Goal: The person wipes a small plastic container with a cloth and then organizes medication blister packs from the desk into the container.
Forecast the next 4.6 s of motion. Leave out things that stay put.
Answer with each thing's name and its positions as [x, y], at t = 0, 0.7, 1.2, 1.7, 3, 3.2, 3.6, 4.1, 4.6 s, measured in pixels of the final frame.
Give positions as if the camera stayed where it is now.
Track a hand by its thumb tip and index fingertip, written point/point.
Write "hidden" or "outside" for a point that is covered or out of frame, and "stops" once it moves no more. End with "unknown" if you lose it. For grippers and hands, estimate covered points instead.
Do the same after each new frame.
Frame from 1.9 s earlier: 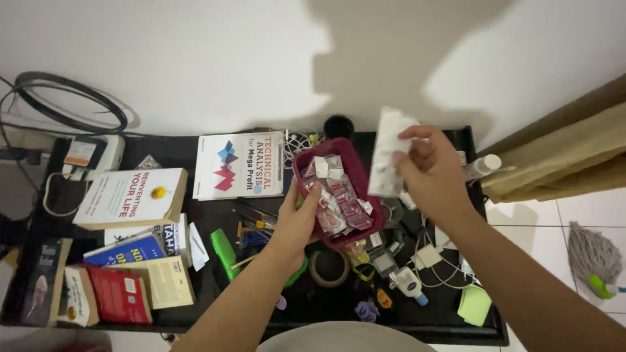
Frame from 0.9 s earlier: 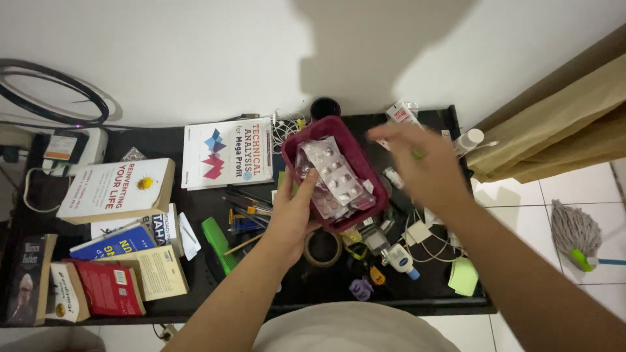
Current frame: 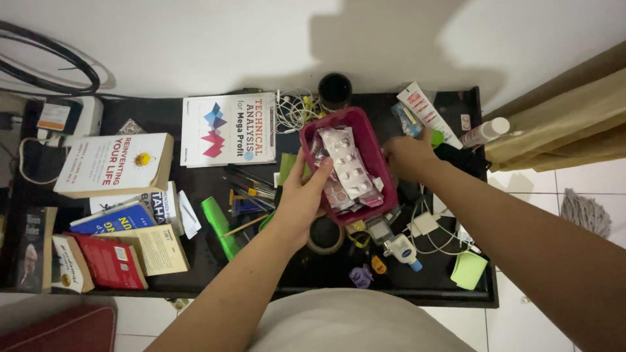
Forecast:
magenta plastic container: [347, 164] [349, 165] [349, 165] [350, 166] [337, 162] [334, 165] [335, 168] [343, 168] [348, 174]
white tube with red print: [426, 113] [421, 126] hidden hidden [407, 128] stops
clear plastic medicine pouch: hidden hidden [388, 129] [395, 134] [329, 162] [327, 163] [327, 166] [336, 166] [340, 169]
left hand: [330, 162]/[313, 145] [329, 163]/[308, 147] [330, 163]/[317, 147] [330, 162]/[319, 146] [311, 152]/[306, 142] [311, 157]/[301, 148] [312, 160]/[298, 150] [320, 159]/[313, 149] [325, 163]/[319, 150]
right hand: [393, 160]/[388, 159] [399, 160]/[399, 153] [402, 132]/[408, 126] [419, 131]/[412, 123] [410, 141]/[401, 129] [408, 164]/[395, 152] [396, 176]/[387, 160] [412, 161]/[419, 155] [398, 169]/[399, 158]

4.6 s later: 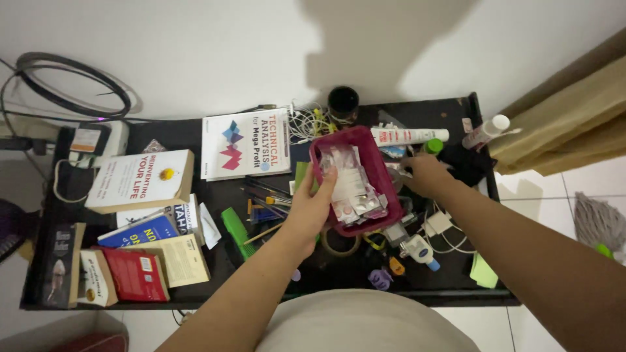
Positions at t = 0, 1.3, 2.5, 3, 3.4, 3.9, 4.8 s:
magenta plastic container: [354, 181] [353, 182] [357, 172] [313, 187] [270, 217] [265, 221] [252, 208]
clear plastic medicine pouch: [346, 177] [345, 178] [350, 171] [301, 185] [257, 218] [253, 221] [244, 207]
small red and silver medicine strip: [396, 170] [394, 172] [379, 169] [314, 202] [270, 233] [264, 231] [247, 218]
left hand: [333, 170]/[325, 161] [334, 173]/[325, 162] [339, 166]/[323, 155] [286, 191]/[285, 175] [243, 234]/[238, 212] [235, 235]/[232, 217] [244, 253]/[240, 228]
right hand: [400, 178]/[400, 167] [393, 176]/[400, 169] [387, 158]/[390, 143] [405, 168]/[398, 165] [343, 213]/[339, 212] [301, 228]/[301, 223] [309, 246]/[303, 227]

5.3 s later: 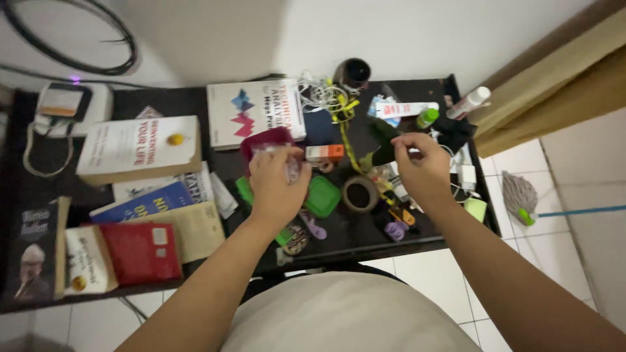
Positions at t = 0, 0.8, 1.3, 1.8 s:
magenta plastic container: [270, 152] [284, 162] stops
small red and silver medicine strip: [278, 177] [288, 170] stops
green cloth: [378, 158] [396, 167] stops
blue and white blister pack: [383, 110] [383, 110] [383, 110] [371, 112]
left hand: [308, 170]/[299, 154] [396, 128]/[388, 105] [386, 138]/[378, 124] [381, 141]/[371, 129]
right hand: [396, 147]/[395, 144] [389, 134]/[389, 128] [375, 132]/[374, 132] [376, 122]/[373, 123]

